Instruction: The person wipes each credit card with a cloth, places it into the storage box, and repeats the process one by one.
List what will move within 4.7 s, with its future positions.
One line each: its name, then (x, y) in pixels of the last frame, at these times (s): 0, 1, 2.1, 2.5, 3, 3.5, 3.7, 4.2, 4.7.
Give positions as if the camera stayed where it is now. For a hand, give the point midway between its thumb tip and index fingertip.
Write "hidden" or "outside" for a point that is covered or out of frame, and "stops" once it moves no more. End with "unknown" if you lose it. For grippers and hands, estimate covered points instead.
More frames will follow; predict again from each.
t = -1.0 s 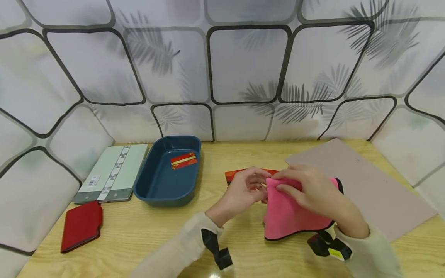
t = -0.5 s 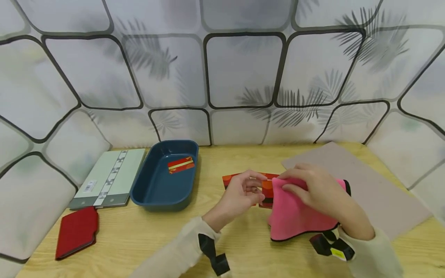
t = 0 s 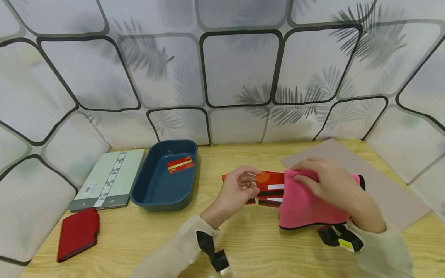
pink cloth with black trim: (313, 201) (293, 206) (312, 197) (319, 196) (315, 196) (316, 196) (317, 195) (308, 198) (301, 200)
red credit card: (273, 184) hidden (269, 180) (264, 173) (268, 172) (267, 169) (257, 157) (270, 173) (267, 181)
left hand: (261, 182) (264, 185) (255, 178) (248, 175) (253, 168) (251, 169) (246, 169) (258, 178) (265, 177)
right hand: (292, 177) (269, 185) (292, 172) (298, 170) (299, 171) (300, 171) (303, 168) (290, 173) (283, 175)

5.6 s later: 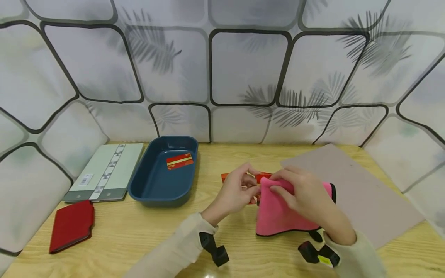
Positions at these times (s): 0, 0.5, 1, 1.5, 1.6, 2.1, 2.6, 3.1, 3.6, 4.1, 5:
pink cloth with black trim: (289, 207) (298, 203) (300, 203) (291, 209) (290, 209) (298, 208) (309, 204) (301, 209) (290, 216) (304, 211) (302, 212)
red credit card: (266, 184) (264, 185) (265, 187) (265, 188) (265, 188) (265, 190) (270, 186) (267, 189) (267, 190) (267, 191) (201, 155)
left hand: (261, 181) (255, 181) (257, 183) (263, 187) (262, 186) (263, 186) (259, 182) (262, 185) (262, 187) (259, 186) (187, 151)
right hand: (270, 185) (280, 180) (281, 180) (270, 187) (269, 188) (277, 186) (288, 181) (279, 187) (268, 192) (282, 186) (280, 189)

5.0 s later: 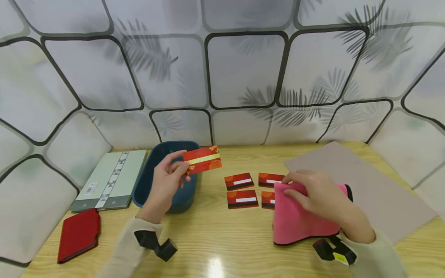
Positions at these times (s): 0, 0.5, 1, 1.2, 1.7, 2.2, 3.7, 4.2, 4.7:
pink cloth with black trim: (306, 213) (309, 214) (309, 221) (307, 223) (306, 221) (306, 222) (299, 224) stops
red credit card: (202, 160) (175, 152) (174, 156) (176, 157) (181, 164) stops
left hand: (188, 156) (160, 151) (162, 153) (163, 153) (166, 154) (179, 149) (230, 180) stops
right hand: (283, 190) (287, 190) (285, 196) (283, 199) (282, 199) (281, 199) (273, 200) stops

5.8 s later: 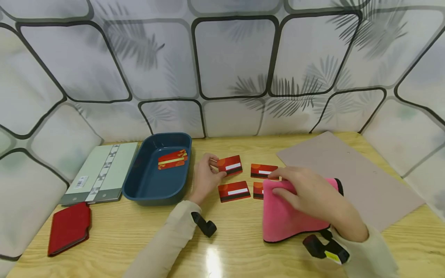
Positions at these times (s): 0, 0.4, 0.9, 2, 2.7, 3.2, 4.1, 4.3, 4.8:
pink cloth with black trim: (296, 209) (294, 206) (295, 204) (295, 211) (299, 210) (305, 205) (286, 213) (286, 212) (296, 206)
red credit card: (229, 165) (251, 164) (262, 175) hidden (259, 195) (262, 191) hidden hidden (256, 188)
left hand: (222, 167) (240, 165) (254, 173) (264, 188) (255, 192) (251, 188) (256, 188) (255, 189) (250, 184)
right hand: (269, 184) (274, 182) (274, 180) (267, 189) (276, 189) (283, 183) (261, 190) (261, 191) (274, 183)

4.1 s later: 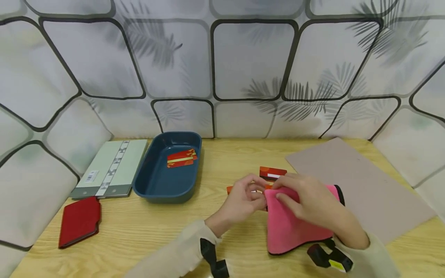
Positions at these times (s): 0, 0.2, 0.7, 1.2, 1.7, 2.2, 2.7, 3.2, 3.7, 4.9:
pink cloth with black trim: (298, 219) (298, 218) (308, 212) (313, 211) (297, 216) (310, 213) (325, 205) (329, 204) (323, 207) (314, 215)
red credit card: hidden hidden (271, 192) (271, 190) (271, 192) (272, 194) (273, 185) (268, 176) (262, 178) (271, 189)
left hand: (267, 192) (267, 192) (262, 188) (261, 186) (267, 191) (264, 188) (261, 185) (254, 177) (248, 175) (261, 185)
right hand: (272, 194) (273, 195) (286, 188) (289, 186) (273, 192) (286, 187) (304, 180) (306, 179) (302, 183) (288, 191)

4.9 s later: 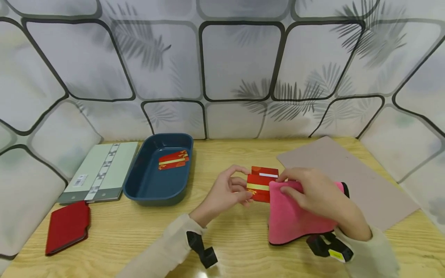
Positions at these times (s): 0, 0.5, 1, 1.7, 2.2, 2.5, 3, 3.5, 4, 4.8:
pink cloth with black trim: (302, 212) (292, 214) (290, 213) (309, 204) (299, 207) (289, 211) (289, 214) (305, 206) (305, 205) (291, 214)
left hand: (252, 184) (258, 195) (258, 194) (254, 188) (256, 189) (256, 190) (257, 192) (256, 190) (256, 188) (259, 194)
right hand: (278, 190) (269, 192) (266, 191) (287, 180) (276, 184) (266, 189) (266, 192) (283, 183) (281, 182) (266, 192)

